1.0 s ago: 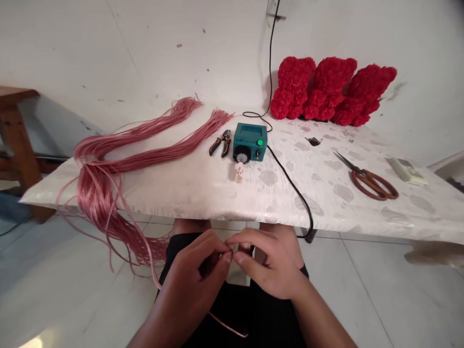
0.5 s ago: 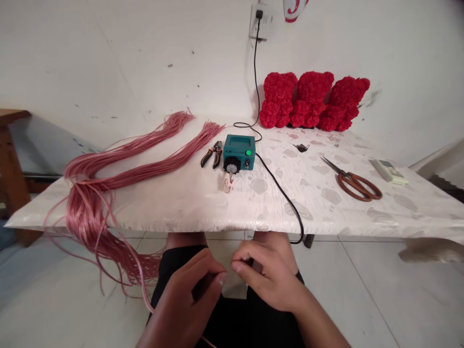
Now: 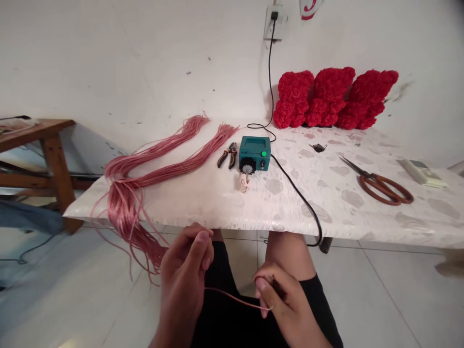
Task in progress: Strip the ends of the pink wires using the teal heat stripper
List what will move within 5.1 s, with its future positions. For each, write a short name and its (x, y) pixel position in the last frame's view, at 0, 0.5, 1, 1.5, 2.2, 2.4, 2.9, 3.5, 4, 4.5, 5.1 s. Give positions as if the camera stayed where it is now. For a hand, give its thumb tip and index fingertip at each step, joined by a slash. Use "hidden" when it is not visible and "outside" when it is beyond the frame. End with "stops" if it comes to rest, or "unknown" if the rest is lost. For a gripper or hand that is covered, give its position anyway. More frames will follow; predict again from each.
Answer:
small bunch of pink wires: (209, 288) (220, 237) (244, 259) (236, 253) (239, 256) (250, 260) (253, 270) (254, 283) (254, 292) (247, 290) (225, 238)
left hand: (208, 231)/(209, 243) (221, 238)/(223, 238) (238, 265)/(248, 261) (234, 254)/(239, 252) (232, 254)/(235, 252) (248, 264)/(251, 267) (247, 273)/(254, 282) (248, 284)/(253, 294) (250, 296)/(251, 312) (241, 297)/(243, 312) (217, 248)/(224, 253)
right hand: (257, 279)/(256, 293) (225, 282)/(213, 299) (228, 272)/(224, 293) (230, 279)/(227, 281) (273, 266)/(257, 259) (255, 273)/(249, 255) (258, 271)/(255, 281) (262, 286)/(268, 298) (257, 296)/(263, 307) (250, 292)/(254, 305) (227, 244)/(224, 236)

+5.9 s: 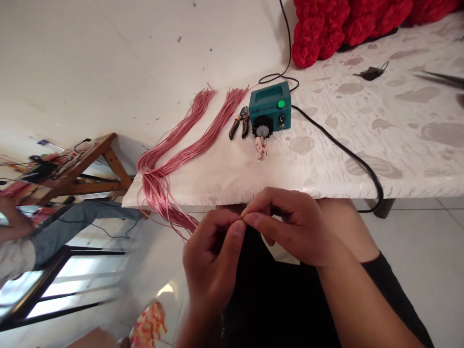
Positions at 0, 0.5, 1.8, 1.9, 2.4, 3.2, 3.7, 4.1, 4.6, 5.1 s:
small bunch of pink wires: (243, 218) (247, 220) (245, 222) (243, 223) (238, 242) (242, 269) (214, 212) (219, 152) (253, 172) (254, 168)
left hand: (238, 221)/(241, 226) (243, 223)/(247, 225) (244, 227)/(246, 230) (245, 227)/(243, 231) (240, 250)/(241, 256) (237, 272)/(247, 283) (204, 190)/(211, 208) (218, 155)/(221, 160) (250, 176)/(253, 180) (251, 172)/(254, 175)
right hand: (244, 220)/(245, 223) (247, 218)/(248, 224) (245, 223)/(247, 226) (245, 226)/(247, 230) (240, 242)/(241, 248) (247, 269)/(240, 271) (266, 145)/(252, 139) (259, 143)/(250, 141) (262, 138)/(254, 141) (259, 142)/(254, 144)

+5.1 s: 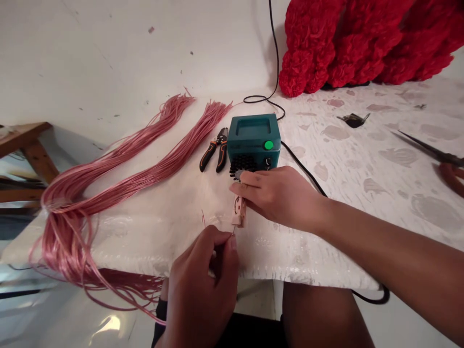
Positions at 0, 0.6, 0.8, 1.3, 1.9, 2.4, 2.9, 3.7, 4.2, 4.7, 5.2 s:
small bunch of pink wires: (231, 235) (235, 228) (235, 227) (233, 227) (233, 226) (232, 227) (230, 229) outside outside outside outside
left hand: (226, 243)/(230, 249) (229, 236)/(237, 244) (229, 235)/(236, 245) (233, 235)/(237, 248) (231, 232)/(236, 245) (235, 233)/(238, 247) (234, 235)/(237, 248) outside outside outside outside
right hand: (241, 194)/(234, 191) (241, 194)/(234, 191) (239, 195)/(233, 191) (239, 196)/(228, 187) (239, 194)/(227, 183) (242, 202)/(220, 179) (266, 138)/(260, 138) (283, 164)/(272, 150) outside outside outside

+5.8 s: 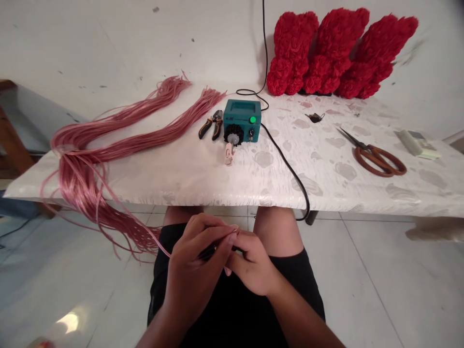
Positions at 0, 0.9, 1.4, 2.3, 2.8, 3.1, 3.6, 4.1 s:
small bunch of pink wires: (233, 231) (200, 235) (231, 232) (185, 241) (17, 274) (91, 233) (104, 217) (81, 201)
left hand: (229, 236)/(239, 234) (184, 240)/(194, 236) (227, 240)/(234, 247) (172, 256)/(185, 255) unknown
right hand: (218, 246)/(228, 271) (252, 215)/(240, 220) (246, 224)/(236, 249) (181, 248)/(191, 248) (104, 306)/(117, 320) (125, 282)/(129, 315) (121, 282)/(127, 277) (81, 298)/(127, 287)

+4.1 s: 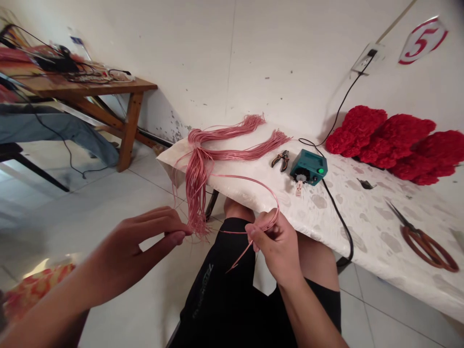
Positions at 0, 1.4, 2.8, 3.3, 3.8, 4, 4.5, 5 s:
small bunch of pink wires: (257, 182) (277, 180) (257, 193) (267, 190) (271, 187) stops
left hand: (181, 235)/(189, 242) (216, 221)/(221, 231) (263, 244)/(268, 250) (264, 240)/(265, 247) (251, 226)/(259, 222) (248, 222)/(257, 221) (250, 220)/(261, 220) (248, 228)/(261, 231)
right hand: (247, 226)/(261, 233) (259, 211)/(275, 233) unknown

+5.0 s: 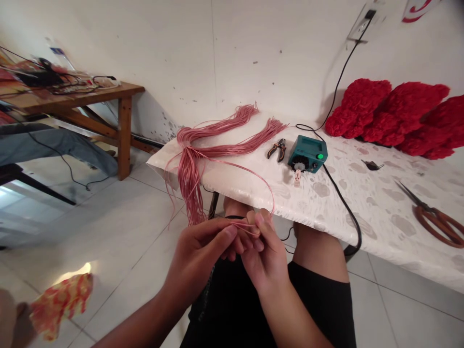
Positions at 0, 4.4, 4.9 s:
small bunch of pink wires: (262, 180) (273, 35) (339, 169)
left hand: (237, 231)/(250, 233) (273, 62)/(271, 80) (338, 173)/(328, 190)

